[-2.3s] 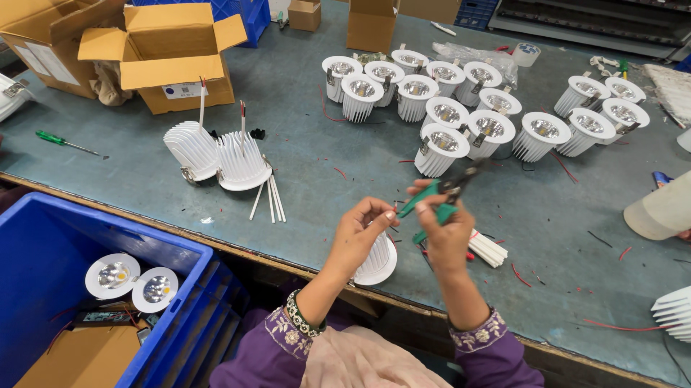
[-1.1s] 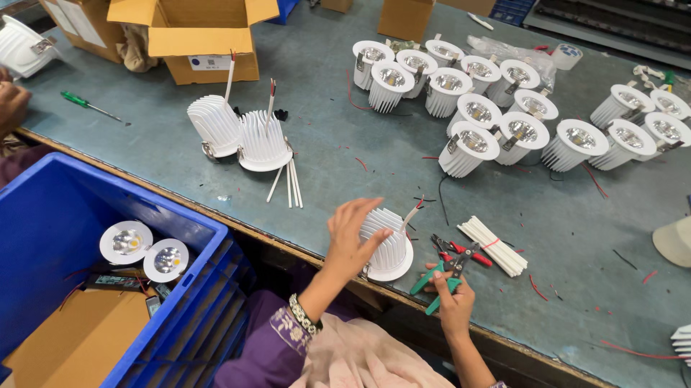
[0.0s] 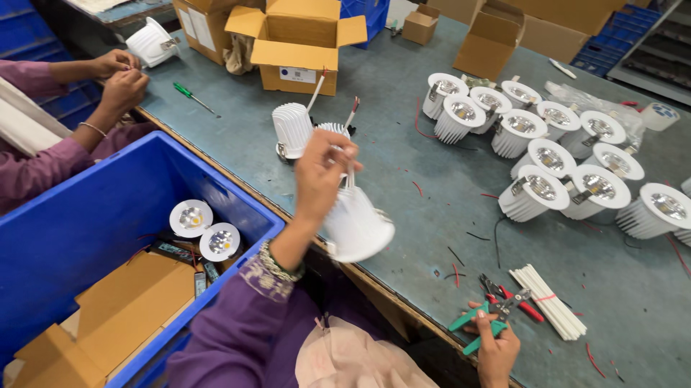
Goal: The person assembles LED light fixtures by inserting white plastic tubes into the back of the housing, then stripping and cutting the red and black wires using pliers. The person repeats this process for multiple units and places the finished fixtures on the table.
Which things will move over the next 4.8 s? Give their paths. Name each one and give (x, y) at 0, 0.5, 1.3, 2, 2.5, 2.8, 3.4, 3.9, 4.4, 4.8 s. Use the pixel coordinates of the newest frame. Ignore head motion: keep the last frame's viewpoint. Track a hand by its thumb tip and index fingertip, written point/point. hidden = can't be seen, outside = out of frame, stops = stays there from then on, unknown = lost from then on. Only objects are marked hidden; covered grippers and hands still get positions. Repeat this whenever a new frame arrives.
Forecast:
white finned LED light fixture: (354, 224) (243, 143) (258, 119) stops
green-handled wire stripper: (491, 317) (497, 321) (515, 315) (614, 338) hidden hidden hidden hidden hidden hidden
white finned LED light fixture: (532, 194) (532, 194) (532, 194) (532, 194) (524, 198) (526, 200) (434, 245) (426, 236) (430, 238) (432, 237)
left hand: (349, 149)/(347, 149) (243, 75)/(239, 75) (379, 227)/(378, 222) (370, 225)/(368, 223) (361, 233)/(357, 232) (361, 234)/(358, 233) (366, 231)/(362, 224) (366, 234)/(361, 228) stops
right hand: (482, 313)/(475, 319) (485, 320)/(477, 326) (501, 308)/(511, 314) (546, 236)/(565, 228) (523, 201)/(536, 193) (537, 195)/(542, 188) (453, 248)/(444, 237) (451, 251)/(448, 261) (445, 259)/(446, 273) (446, 251)/(447, 268)

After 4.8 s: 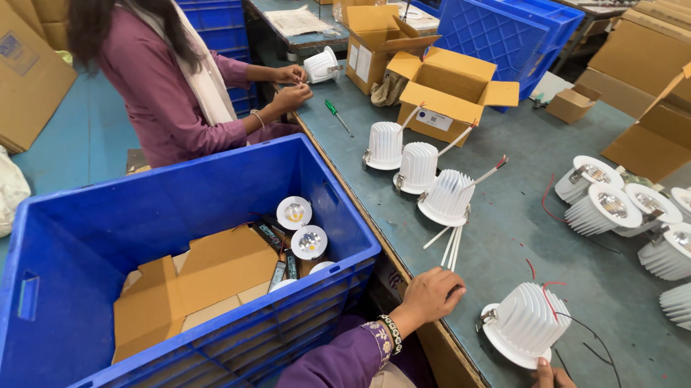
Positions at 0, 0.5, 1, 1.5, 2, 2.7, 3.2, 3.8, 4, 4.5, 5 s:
right hand: (540, 346)/(535, 365) (540, 361)/(534, 375) (540, 364)/(533, 379) (537, 357)/(532, 370) (536, 354)/(531, 369) (539, 356)/(533, 372) (541, 357)/(534, 369) (553, 360)/(549, 369) (548, 350)/(575, 331) (545, 301)/(545, 289) (540, 293)/(546, 275)

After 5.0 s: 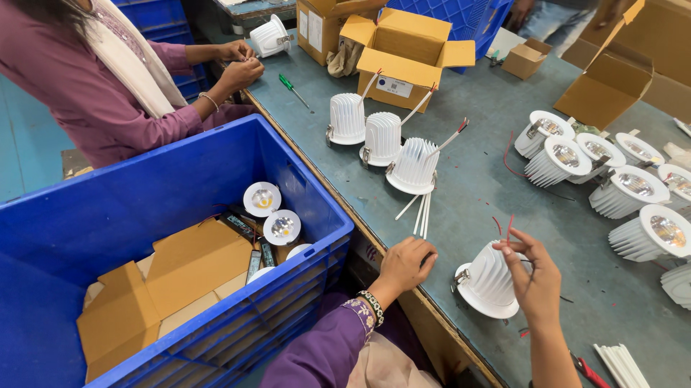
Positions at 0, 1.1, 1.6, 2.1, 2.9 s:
right hand: (508, 249)/(513, 231) (651, 249)/(644, 242) (607, 315)/(610, 315) (511, 308)/(554, 283) (482, 290)/(523, 257)

